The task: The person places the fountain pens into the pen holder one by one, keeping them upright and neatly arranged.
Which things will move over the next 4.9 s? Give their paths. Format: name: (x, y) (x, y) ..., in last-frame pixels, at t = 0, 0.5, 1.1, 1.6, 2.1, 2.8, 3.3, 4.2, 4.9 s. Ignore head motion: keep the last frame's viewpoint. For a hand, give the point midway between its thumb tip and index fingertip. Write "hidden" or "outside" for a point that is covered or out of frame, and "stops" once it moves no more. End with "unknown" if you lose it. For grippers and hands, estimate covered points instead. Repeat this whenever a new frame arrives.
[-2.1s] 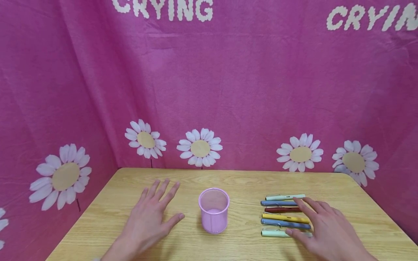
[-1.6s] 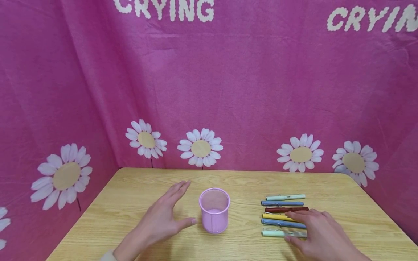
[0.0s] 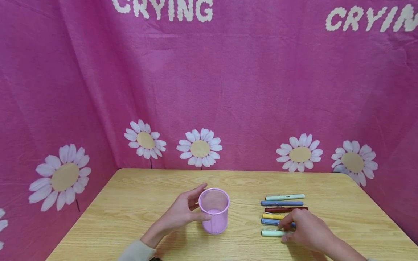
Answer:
mint green fountain pen: (285, 234) (286, 235) (285, 236) (284, 237) (284, 237) (280, 232) (274, 214) (249, 187) (228, 177)
right hand: (279, 232) (277, 231) (276, 234) (275, 233) (274, 235) (272, 229) (266, 210) (246, 180) (228, 172)

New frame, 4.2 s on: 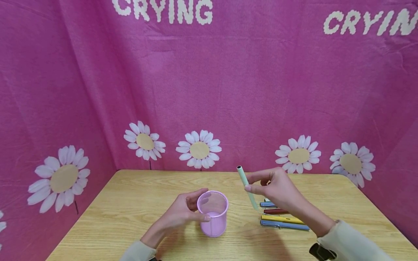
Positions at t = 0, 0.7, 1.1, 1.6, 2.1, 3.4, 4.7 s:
mint green fountain pen: (248, 188) (228, 179) (220, 182) (215, 190) (213, 197) (209, 207) (209, 208)
right hand: (245, 182) (228, 174) (220, 176) (216, 183) (214, 190) (212, 195) (264, 210)

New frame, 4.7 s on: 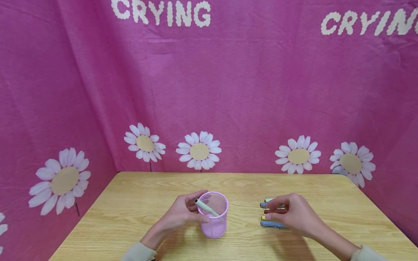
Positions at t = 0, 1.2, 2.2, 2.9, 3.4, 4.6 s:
right hand: (264, 210) (283, 224) (277, 226) (275, 228) (274, 230) (272, 229)

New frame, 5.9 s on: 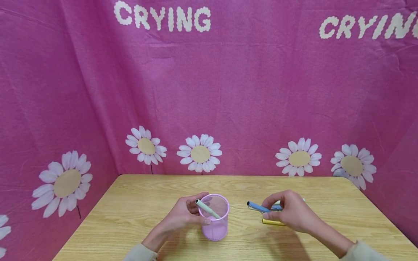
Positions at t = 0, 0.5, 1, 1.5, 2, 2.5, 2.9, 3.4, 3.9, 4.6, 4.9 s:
blue fountain pen: (268, 212) (260, 206) (247, 196) (233, 188) (221, 190) (218, 195) (215, 200) (214, 202) (213, 204) (209, 213) (209, 211)
right hand: (262, 210) (255, 202) (244, 193) (231, 185) (222, 186) (218, 190) (216, 195) (215, 198) (214, 201) (213, 204) (219, 201)

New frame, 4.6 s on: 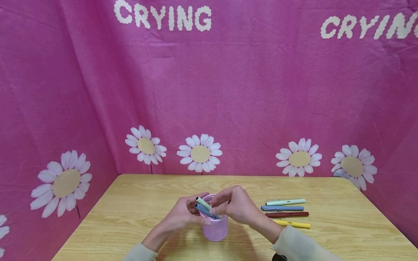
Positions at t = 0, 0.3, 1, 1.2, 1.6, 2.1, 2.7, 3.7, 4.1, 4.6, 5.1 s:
right hand: (213, 205) (219, 201) (251, 203) (260, 206) (270, 211) (283, 216) (283, 220) (279, 222) (278, 222) (277, 224) (276, 226)

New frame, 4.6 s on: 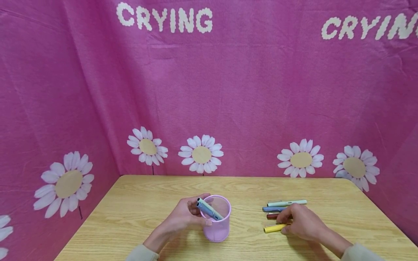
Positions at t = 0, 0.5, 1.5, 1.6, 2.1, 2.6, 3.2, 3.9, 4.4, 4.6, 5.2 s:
yellow fountain pen: (286, 227) (284, 229) (273, 222) (272, 220) (263, 213) (255, 207) (247, 201) (233, 192) (228, 185) (224, 185) (218, 191)
right hand: (279, 225) (278, 227) (268, 219) (266, 217) (258, 210) (251, 204) (243, 195) (231, 186) (227, 179) (223, 180) (219, 184)

